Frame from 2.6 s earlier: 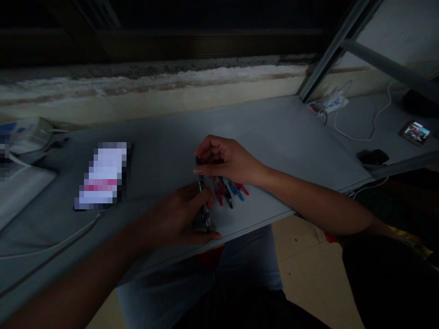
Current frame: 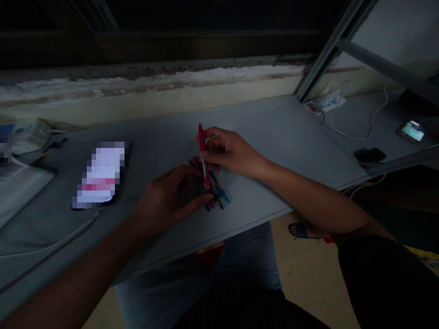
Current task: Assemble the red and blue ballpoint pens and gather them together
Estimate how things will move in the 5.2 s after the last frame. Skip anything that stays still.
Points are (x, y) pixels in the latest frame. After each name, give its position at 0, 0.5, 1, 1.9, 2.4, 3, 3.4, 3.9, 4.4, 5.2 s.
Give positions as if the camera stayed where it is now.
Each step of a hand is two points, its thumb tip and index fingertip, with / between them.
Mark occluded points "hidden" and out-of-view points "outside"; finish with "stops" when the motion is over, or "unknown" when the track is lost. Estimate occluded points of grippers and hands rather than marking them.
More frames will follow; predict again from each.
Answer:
red ballpoint pen: (204, 159) (199, 167) (208, 168) (195, 158) (197, 161) (198, 156) (199, 152) (196, 161) stops
left hand: (211, 192)/(199, 179) (193, 179)/(195, 181) (196, 183)/(194, 197) (186, 171)/(183, 188) (190, 171)/(191, 181) (188, 170)/(194, 159) (190, 172)/(195, 156) (191, 174)/(195, 163) (190, 173)/(193, 164) (188, 170)/(193, 163)
right hand: (196, 160)/(199, 144) (184, 138)/(222, 166) (187, 155)/(227, 166) (202, 163)/(201, 158) (205, 154)/(208, 149) (205, 156)/(208, 147) (205, 144)/(207, 131) (199, 164)/(201, 155) (202, 155)/(213, 155) (199, 153)/(219, 160)

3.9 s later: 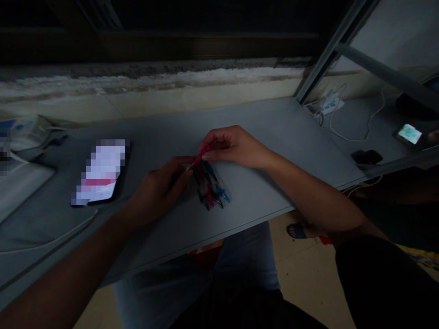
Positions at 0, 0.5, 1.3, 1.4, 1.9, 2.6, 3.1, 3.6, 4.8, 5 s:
red ballpoint pen: (198, 159) (193, 163) (195, 163) (193, 163) (196, 163) (199, 165) (206, 175) (208, 183) (209, 181) (209, 179)
left hand: (191, 173)/(195, 162) (190, 172)/(193, 163) (189, 169)/(193, 162) (188, 169)/(193, 163) (188, 171)/(193, 160) (198, 186)/(204, 170) (206, 208)/(217, 191) (204, 207)/(219, 195) (209, 211)/(218, 206) (209, 210)/(217, 207)
right hand: (200, 163)/(201, 155) (203, 154)/(214, 155) (200, 152)/(219, 160) (200, 155)/(217, 160) (194, 141)/(224, 161) (195, 145)/(217, 152) (195, 144)/(214, 153) (195, 152)/(210, 159) (194, 164)/(210, 164) (194, 164)/(209, 165)

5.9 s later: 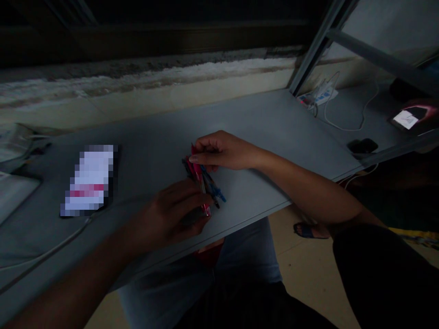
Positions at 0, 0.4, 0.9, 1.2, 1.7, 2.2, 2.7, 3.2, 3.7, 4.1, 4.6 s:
red ballpoint pen: (200, 180) (199, 178) (202, 186) (201, 184) (200, 182) (200, 183) (201, 185) (201, 184) (221, 165) (228, 169) (229, 168)
left hand: (204, 211)/(211, 206) (205, 210)/(212, 205) (209, 217)/(213, 207) (207, 214)/(213, 210) (206, 212)/(212, 209) (209, 213)/(214, 207) (208, 213)/(213, 207) (206, 212)/(211, 207) (207, 210)/(216, 192) (204, 199)/(210, 195) (202, 193)/(205, 194)
right hand: (184, 164)/(201, 165) (184, 165)/(201, 166) (184, 168)/(201, 168) (185, 170)/(200, 170) (183, 169)/(200, 169) (185, 168)/(201, 169) (185, 170)/(201, 171) (185, 167)/(200, 170) (207, 147)/(221, 153) (210, 150)/(216, 146) (208, 174)/(205, 177)

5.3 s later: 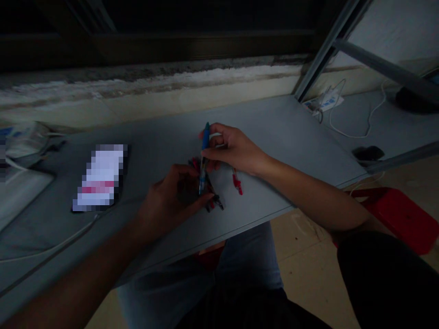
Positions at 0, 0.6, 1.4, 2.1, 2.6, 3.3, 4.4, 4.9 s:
left hand: (209, 193)/(196, 177) (191, 177)/(191, 166) (180, 165)/(182, 183) (192, 172)/(194, 175) (191, 172)/(195, 173) (193, 176)/(197, 162) (192, 174)/(194, 166) (187, 170)/(189, 162)
right hand: (197, 156)/(205, 139) (192, 125)/(222, 158) (199, 151)/(211, 148) (207, 161)/(208, 155) (205, 156)/(206, 149) (204, 154)/(202, 142) (200, 140)/(217, 150) (200, 144)/(213, 148)

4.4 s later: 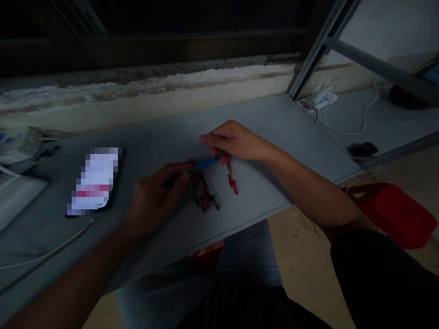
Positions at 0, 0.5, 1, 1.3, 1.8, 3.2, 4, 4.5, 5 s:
blue ballpoint pen: (192, 170) (187, 165) (185, 168) (186, 169) (202, 175) (199, 175) stops
left hand: (186, 176)/(188, 168) (180, 173)/(183, 165) (182, 174)/(184, 165) (186, 177)/(184, 170) (207, 207)/(211, 205) (209, 209)/(209, 204) (209, 209)/(209, 200) (207, 209)/(207, 203) (207, 206)/(206, 204)
right hand: (192, 142)/(210, 152) (193, 146)/(206, 150) (192, 156)/(210, 160) (187, 151)/(220, 162) (185, 144)/(213, 156) (184, 168)/(208, 165) (185, 173)/(205, 167) (184, 175)/(205, 168) (183, 175)/(204, 170)

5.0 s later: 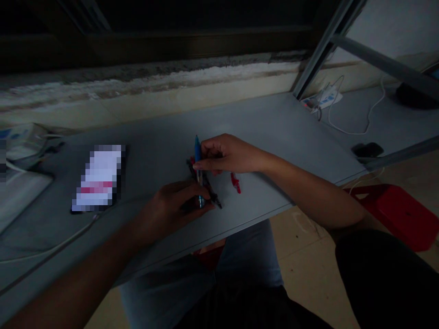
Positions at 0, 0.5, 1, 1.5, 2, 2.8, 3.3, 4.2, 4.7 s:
blue ballpoint pen: (200, 172) (199, 172) (200, 174) (199, 175) (201, 171) (221, 169) (229, 185) stops
left hand: (209, 204)/(208, 203) (209, 204)/(208, 201) (211, 209)/(210, 202) (208, 208)/(209, 208) (208, 206)/(208, 206) (211, 201)/(214, 195) (210, 200)/(213, 197) (211, 201)/(214, 202) (211, 203)/(215, 205)
right hand: (186, 173)/(206, 168) (186, 173)/(206, 167) (188, 175)/(207, 169) (190, 179)/(206, 173) (185, 166)/(210, 170) (211, 156)/(225, 161) (203, 176)/(202, 175) (202, 174)/(211, 174) (202, 182)/(196, 180)

